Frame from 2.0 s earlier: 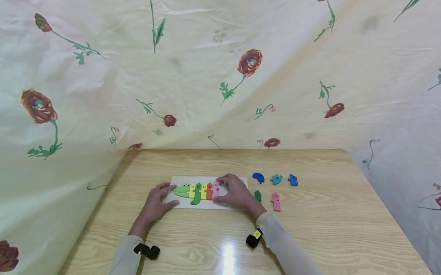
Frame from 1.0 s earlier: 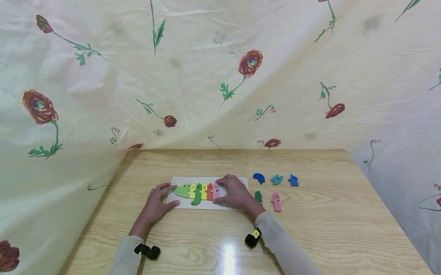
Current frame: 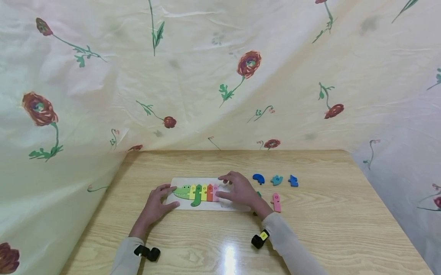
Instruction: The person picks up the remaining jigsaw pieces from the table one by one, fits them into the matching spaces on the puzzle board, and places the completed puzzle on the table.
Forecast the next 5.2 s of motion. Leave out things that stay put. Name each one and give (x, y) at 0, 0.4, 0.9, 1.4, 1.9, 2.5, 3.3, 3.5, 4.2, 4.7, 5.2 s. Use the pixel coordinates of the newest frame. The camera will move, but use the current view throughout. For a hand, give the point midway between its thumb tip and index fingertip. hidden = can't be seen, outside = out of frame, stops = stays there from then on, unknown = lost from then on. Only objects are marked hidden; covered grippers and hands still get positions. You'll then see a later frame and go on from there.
right hand: (224, 187) (235, 181) (258, 180) (279, 185) (284, 193) (283, 199) (282, 203) (282, 203) (282, 203) (282, 201) (279, 196)

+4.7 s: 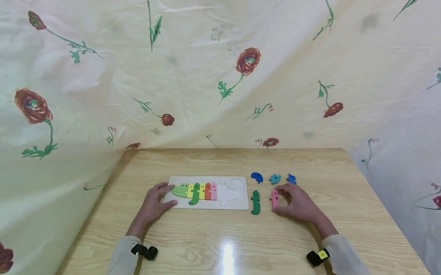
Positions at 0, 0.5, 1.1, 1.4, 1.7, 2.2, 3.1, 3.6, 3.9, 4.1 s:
darker pink puzzle piece: (275, 199) (272, 194) (265, 187) (260, 185) (252, 183) (239, 182) (226, 186) (224, 188) stops
right hand: (281, 200) (277, 194) (270, 187) (265, 185) (258, 183) (245, 182) (231, 186) (229, 187) stops

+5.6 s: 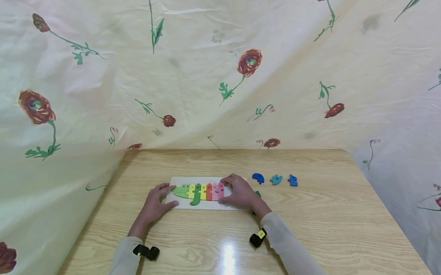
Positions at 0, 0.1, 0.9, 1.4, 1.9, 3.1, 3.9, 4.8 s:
right hand: (226, 192) (226, 192) (226, 192) (226, 192) (229, 188) (257, 189) (264, 198) (263, 203)

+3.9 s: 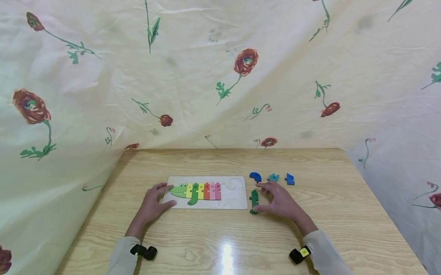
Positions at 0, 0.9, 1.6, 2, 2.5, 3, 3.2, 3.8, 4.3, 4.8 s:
dark green puzzle piece: (255, 201) (254, 201) (254, 201) (255, 201) (253, 199) (251, 193) (249, 192) (243, 188) (237, 186) (228, 185)
right hand: (261, 197) (260, 201) (260, 202) (260, 202) (260, 199) (259, 194) (257, 192) (250, 190) (244, 187) (236, 187)

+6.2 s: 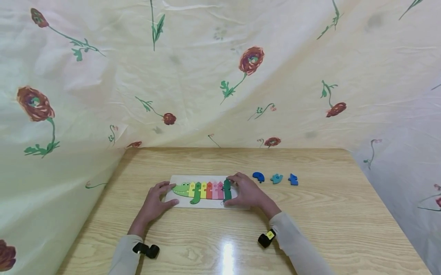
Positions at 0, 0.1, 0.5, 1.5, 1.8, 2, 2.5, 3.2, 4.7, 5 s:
right hand: (232, 192) (232, 192) (232, 193) (231, 194) (231, 194) (231, 194) (231, 194) (233, 189) (286, 173) (294, 172)

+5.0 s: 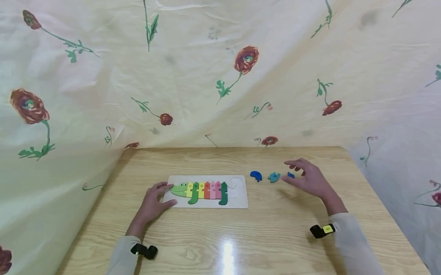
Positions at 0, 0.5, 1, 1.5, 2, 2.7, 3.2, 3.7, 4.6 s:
angular blue puzzle piece: (291, 176) (291, 176) (291, 176) (291, 176) (291, 178) (292, 178) (290, 175) (282, 173) (263, 177)
right hand: (290, 171) (298, 174) (299, 178) (298, 178) (297, 179) (297, 180) (295, 178) (288, 175) (269, 179)

